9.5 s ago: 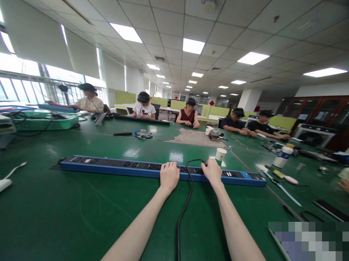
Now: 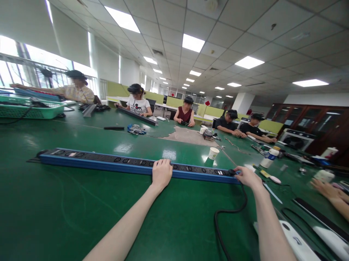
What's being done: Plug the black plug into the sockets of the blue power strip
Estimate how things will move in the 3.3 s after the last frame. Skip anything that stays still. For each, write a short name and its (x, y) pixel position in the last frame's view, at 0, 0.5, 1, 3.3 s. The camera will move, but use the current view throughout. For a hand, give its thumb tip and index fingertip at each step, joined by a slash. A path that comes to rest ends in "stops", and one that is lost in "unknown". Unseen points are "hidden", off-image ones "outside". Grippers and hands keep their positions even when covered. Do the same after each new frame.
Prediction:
right hand: (236, 176)/(234, 172) (235, 175)/(233, 171) (236, 167)/(233, 164) unknown

